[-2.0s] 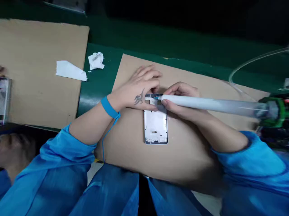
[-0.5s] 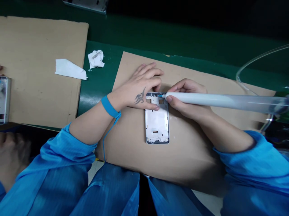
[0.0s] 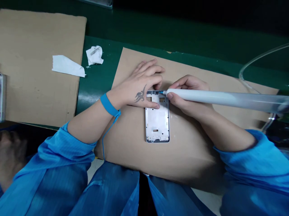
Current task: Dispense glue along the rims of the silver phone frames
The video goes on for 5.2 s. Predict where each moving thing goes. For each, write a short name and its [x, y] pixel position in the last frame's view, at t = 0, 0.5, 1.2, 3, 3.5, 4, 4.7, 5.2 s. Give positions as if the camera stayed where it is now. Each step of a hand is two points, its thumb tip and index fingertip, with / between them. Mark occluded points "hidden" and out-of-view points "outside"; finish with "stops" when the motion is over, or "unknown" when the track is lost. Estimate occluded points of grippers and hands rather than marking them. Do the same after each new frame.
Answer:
white glue syringe with blue tip: [224, 98] [219, 100] [222, 98] hidden [151, 55] [165, 44] [179, 34] [203, 72]
silver phone frame: [157, 116] [157, 116] [157, 116] outside stops
silver phone frame: [98, 2] [98, 2] [98, 2] [98, 2] [98, 2] [136, 20] [163, 32] [153, 89]
left hand: [159, 111]/[155, 93] [158, 111]/[156, 94] [157, 110]/[156, 94] [134, 63]/[138, 51] [137, 71]/[140, 61] [138, 71]/[140, 62] [136, 70]/[139, 61] [151, 78]/[144, 50]

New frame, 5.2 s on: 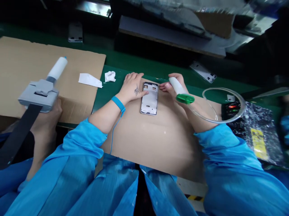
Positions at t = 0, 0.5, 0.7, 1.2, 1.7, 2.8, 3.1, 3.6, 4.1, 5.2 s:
white glue syringe with blue tip: [179, 89] [198, 96] [192, 99] [189, 103] [188, 103] [190, 101] [191, 101] stops
silver phone frame: [149, 98] [150, 110] [151, 111] [153, 115] stops
left hand: [147, 92]/[143, 75] [146, 104]/[148, 93] [149, 108]/[147, 96] [154, 112]/[151, 100] stops
right hand: [163, 86]/[167, 76] [174, 87]/[169, 85] [161, 97]/[162, 94] [155, 100]/[160, 98] [154, 100]/[159, 98] [154, 101]/[160, 99] [154, 102]/[161, 99] [155, 101]/[162, 100] stops

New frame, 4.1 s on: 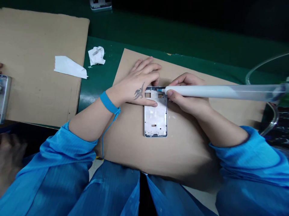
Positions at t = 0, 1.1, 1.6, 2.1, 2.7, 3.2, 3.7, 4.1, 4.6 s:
white glue syringe with blue tip: [224, 92] [224, 92] [217, 95] [219, 95] [220, 94] [222, 93] [217, 76] [215, 67] [154, 28]
silver phone frame: [156, 112] [156, 112] [156, 112] [157, 111] [156, 112] [156, 112] [181, 67] [199, 34] outside
silver phone frame: [101, 4] [101, 4] [101, 4] [101, 4] [101, 4] [101, 4] [101, 4] [101, 4] outside
left hand: [156, 110]/[156, 90] [156, 108]/[156, 88] [156, 108]/[156, 88] [156, 108]/[156, 89] [157, 109]/[156, 89] [156, 109]/[155, 89] [154, 78]/[152, 61] [144, 77]/[147, 63] [141, 75]/[143, 60]

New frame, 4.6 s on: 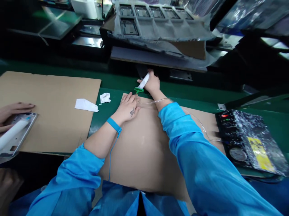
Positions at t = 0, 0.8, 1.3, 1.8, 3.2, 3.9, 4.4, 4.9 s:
white glue syringe with blue tip: [144, 82] [164, 125] [192, 110] [181, 119] [183, 118] [184, 118] [185, 118] [187, 118]
silver phone frame: [142, 71] [151, 117] [154, 131] stops
left hand: [139, 108]/[139, 99] [146, 107]/[146, 103] [152, 129]/[144, 114] [152, 129]/[146, 115] [152, 129]/[147, 116] stops
right hand: [140, 81]/[148, 70] [159, 117]/[153, 111] [167, 109]/[159, 105] [151, 117]/[155, 115] [151, 118]/[156, 116] [152, 118]/[157, 116] stops

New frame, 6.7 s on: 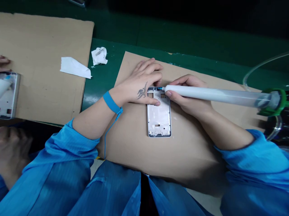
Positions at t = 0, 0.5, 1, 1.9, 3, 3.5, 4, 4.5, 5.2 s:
white glue syringe with blue tip: [218, 95] [236, 94] [168, 60] [108, 30] hidden [203, 106] [225, 98] [217, 99] [221, 99]
silver phone frame: [159, 112] [159, 112] [192, 84] outside stops
silver phone frame: [79, 2] [79, 2] [79, 2] hidden hidden [197, 114] [167, 113] [166, 112] [166, 112]
left hand: [160, 110]/[157, 89] [162, 107]/[158, 89] [143, 67]/[147, 54] [146, 80]/[145, 61] [143, 71]/[140, 54] [158, 98]/[158, 75] [160, 106]/[156, 88] [162, 105]/[157, 89] [162, 106]/[157, 90]
right hand: [161, 91]/[170, 88] [179, 86]/[180, 86] unknown

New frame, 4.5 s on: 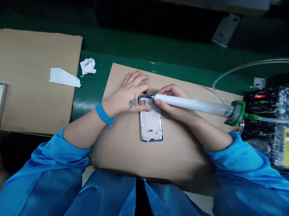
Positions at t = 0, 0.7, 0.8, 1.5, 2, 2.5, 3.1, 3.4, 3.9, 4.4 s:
white glue syringe with blue tip: [195, 105] [198, 105] [198, 105] [201, 104] [204, 104] [205, 103] [204, 103] [202, 102] [199, 104] [199, 104]

